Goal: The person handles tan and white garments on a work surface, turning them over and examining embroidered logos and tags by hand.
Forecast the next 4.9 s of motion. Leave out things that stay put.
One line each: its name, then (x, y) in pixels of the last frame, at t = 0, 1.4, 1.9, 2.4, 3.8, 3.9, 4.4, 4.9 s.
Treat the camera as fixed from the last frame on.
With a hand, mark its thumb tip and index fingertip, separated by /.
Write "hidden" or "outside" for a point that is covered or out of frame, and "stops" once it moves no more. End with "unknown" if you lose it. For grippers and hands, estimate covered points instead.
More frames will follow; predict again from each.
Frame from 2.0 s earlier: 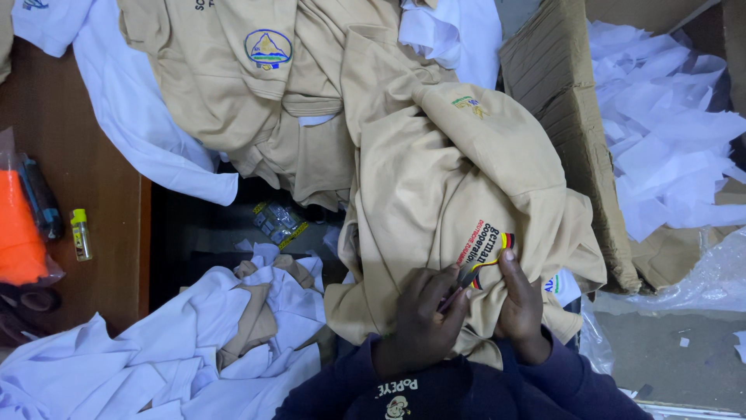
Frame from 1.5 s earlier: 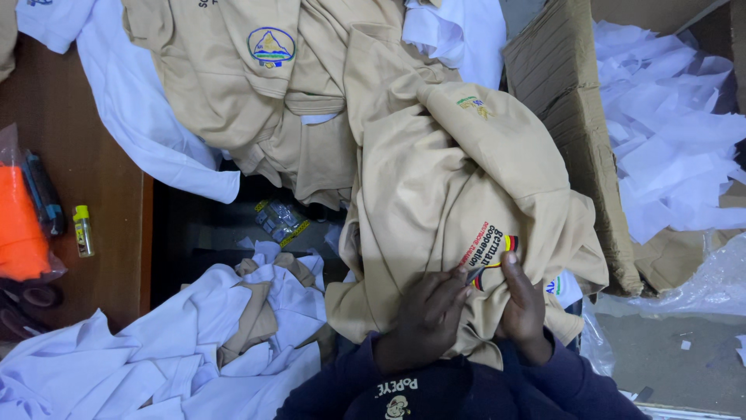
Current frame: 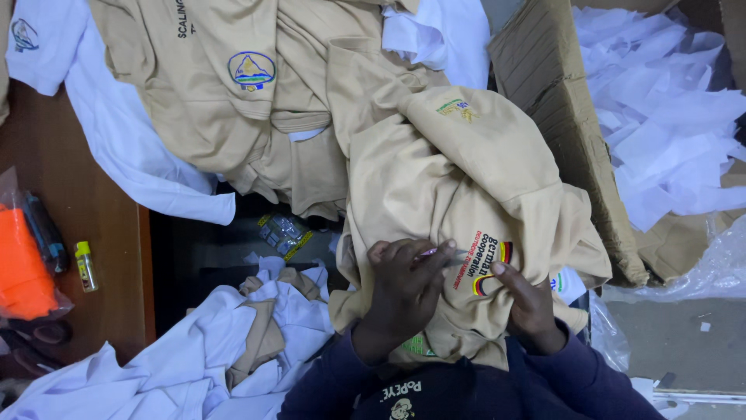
small thread snips: (443, 254) (446, 256) (446, 253) (451, 236) (453, 232) (455, 232) (455, 261) (455, 294)
left hand: (445, 268)/(456, 245) (447, 262)/(452, 245) (445, 262)/(447, 242) (468, 256)/(468, 230) (470, 244)/(475, 228) (473, 245)/(479, 229) (461, 271)/(459, 246) (449, 290)/(460, 286)
right hand: (498, 270)/(505, 233) (495, 271)/(497, 237) (486, 269)/(491, 236) (498, 253)/(501, 221) (488, 258)/(491, 234) (490, 258)/(493, 231) (505, 293)/(493, 268) (483, 293)/(477, 268)

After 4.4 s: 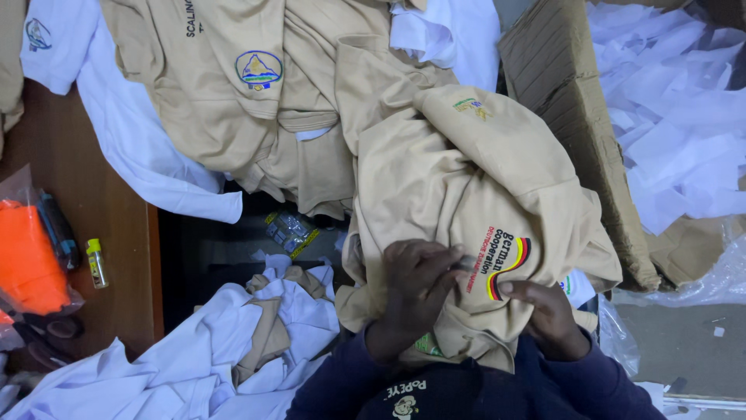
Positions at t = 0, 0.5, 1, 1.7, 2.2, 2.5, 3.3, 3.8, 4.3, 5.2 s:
tan shirt with embroidered logos: (469, 210) (465, 212) (473, 212) (468, 247) (441, 274) (454, 250) (444, 240) (443, 241) (442, 242) (450, 230)
small thread snips: (459, 264) (459, 298) (410, 239) (346, 296) (276, 357) (387, 347) (445, 315) (446, 321) (454, 327) (420, 310)
left hand: (466, 274)/(463, 249) (453, 294)/(465, 289) (429, 220)/(440, 194) (440, 347)/(459, 348) (301, 337)/(322, 327) (384, 332)/(393, 295) (444, 323)/(441, 296) (442, 329)/(439, 305) (449, 333)/(452, 310) (421, 321)/(417, 294)
right hand: (511, 295)/(500, 270) (489, 295)/(483, 270) (476, 300)/(472, 264) (587, 380)/(567, 382) (461, 323)/(468, 346) (504, 291)/(508, 279) (484, 275)/(472, 257) (487, 281)/(475, 260) (485, 287)/(473, 266) (491, 297)/(502, 274)

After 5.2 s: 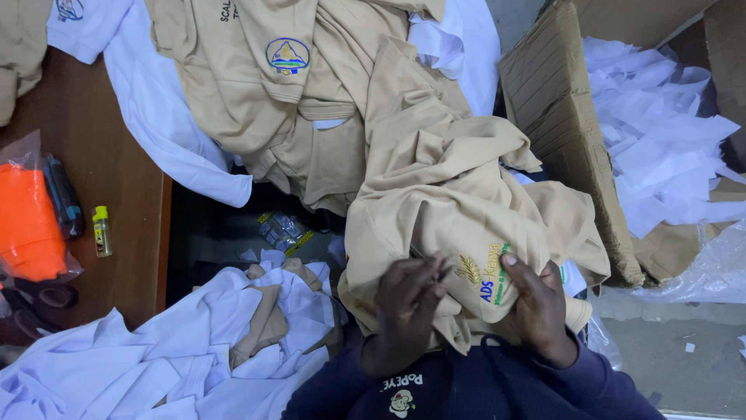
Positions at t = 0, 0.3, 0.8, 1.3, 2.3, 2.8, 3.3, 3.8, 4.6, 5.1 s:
small thread snips: (441, 272) (452, 275) (453, 277) (455, 274) (458, 270) (449, 265) stops
right hand: (496, 279)/(508, 255) (488, 287)/(508, 259) (510, 260)/(500, 243) (507, 263)/(493, 240) (511, 258)/(478, 241) stops

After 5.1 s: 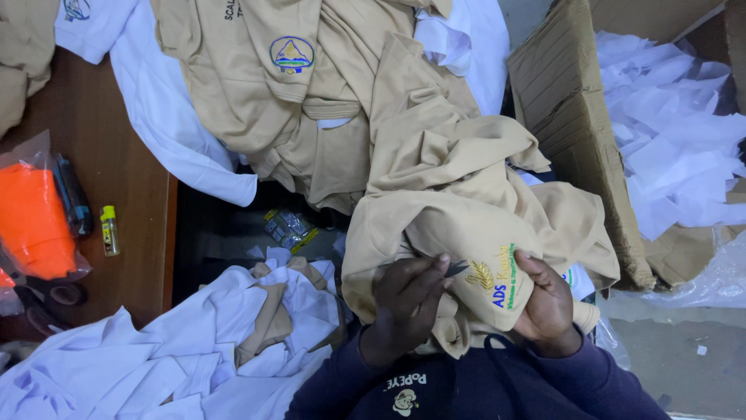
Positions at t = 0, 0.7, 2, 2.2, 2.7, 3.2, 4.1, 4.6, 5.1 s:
small thread snips: (452, 270) (457, 266) (472, 276) (477, 274) (474, 271) (468, 271) (475, 268) (473, 266) (481, 277)
left hand: (447, 274)/(446, 258) (446, 268)/(451, 257) (467, 285)/(469, 260) (459, 282)/(471, 264) (460, 276)/(468, 260) (459, 281)/(463, 255) (460, 277)/(468, 257) (460, 272)/(468, 256) (465, 287)/(477, 264)
right hand: (520, 256)/(488, 240) (520, 260)/(492, 243) (512, 257)/(493, 244) (513, 259)/(497, 237) (516, 261)/(504, 237) (521, 257)/(512, 248) (509, 270)/(508, 257) (517, 257)/(506, 237) (485, 298)/(512, 253)

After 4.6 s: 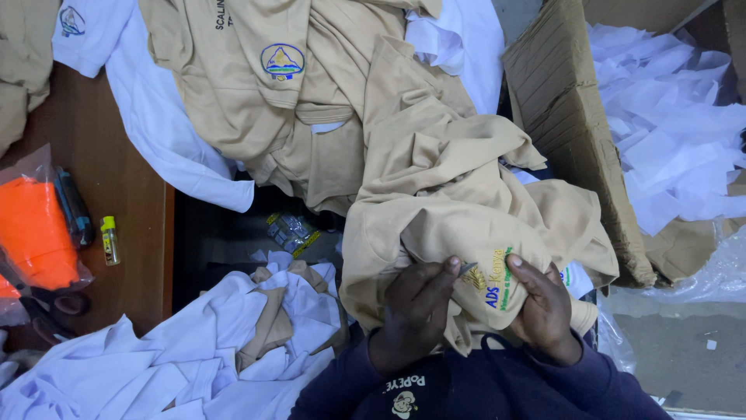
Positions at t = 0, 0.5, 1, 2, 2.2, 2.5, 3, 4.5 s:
small thread snips: (463, 271) (472, 281) (467, 280) (470, 276) (470, 283) stops
left hand: (451, 276)/(457, 261) (457, 291)/(467, 268) (458, 291)/(463, 267) (457, 282)/(465, 267) (460, 295)/(466, 271) (465, 297)/(472, 271) (461, 295)/(470, 272) (468, 297)/(470, 274)
right hand: (511, 259)/(501, 238) (481, 300)/(507, 254) (490, 295)/(510, 255) (494, 283)/(505, 255) (500, 284)/(517, 252) (479, 306)/(509, 255) (500, 288)/(513, 257) (509, 277)/(517, 253)

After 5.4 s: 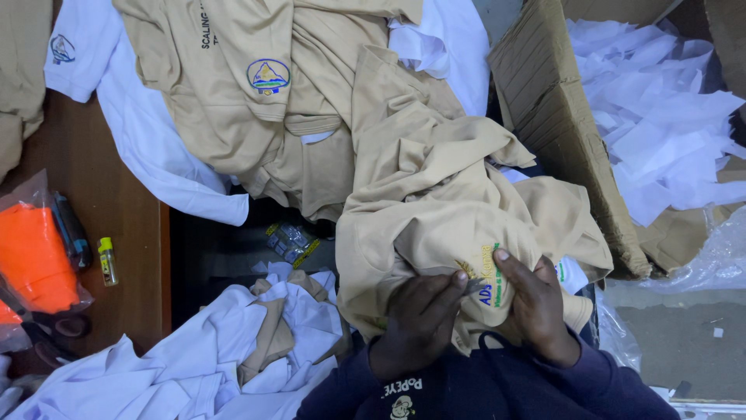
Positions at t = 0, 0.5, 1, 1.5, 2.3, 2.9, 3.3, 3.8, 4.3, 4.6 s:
small thread snips: (470, 286) (468, 285) hidden hidden (432, 259) (448, 272) (448, 272) (449, 271) (446, 270) (439, 263)
left hand: (457, 296)/(465, 277) (453, 293)/(463, 276) (503, 413)/(528, 395) (445, 266)/(468, 247) (454, 287)/(429, 230) (441, 285)/(444, 257) (446, 283)/(446, 257) (442, 280)/(444, 258) (441, 278)/(442, 258) (434, 270)/(431, 243)
right hand: (487, 283)/(501, 252) (497, 257)/(481, 243) (496, 245)/(473, 230) (491, 270)/(506, 236) (490, 244)/(480, 224) (489, 282)/(509, 241) (503, 245)/(489, 239) (503, 244)/(487, 235) (507, 258)/(504, 251) (508, 240)/(471, 229)

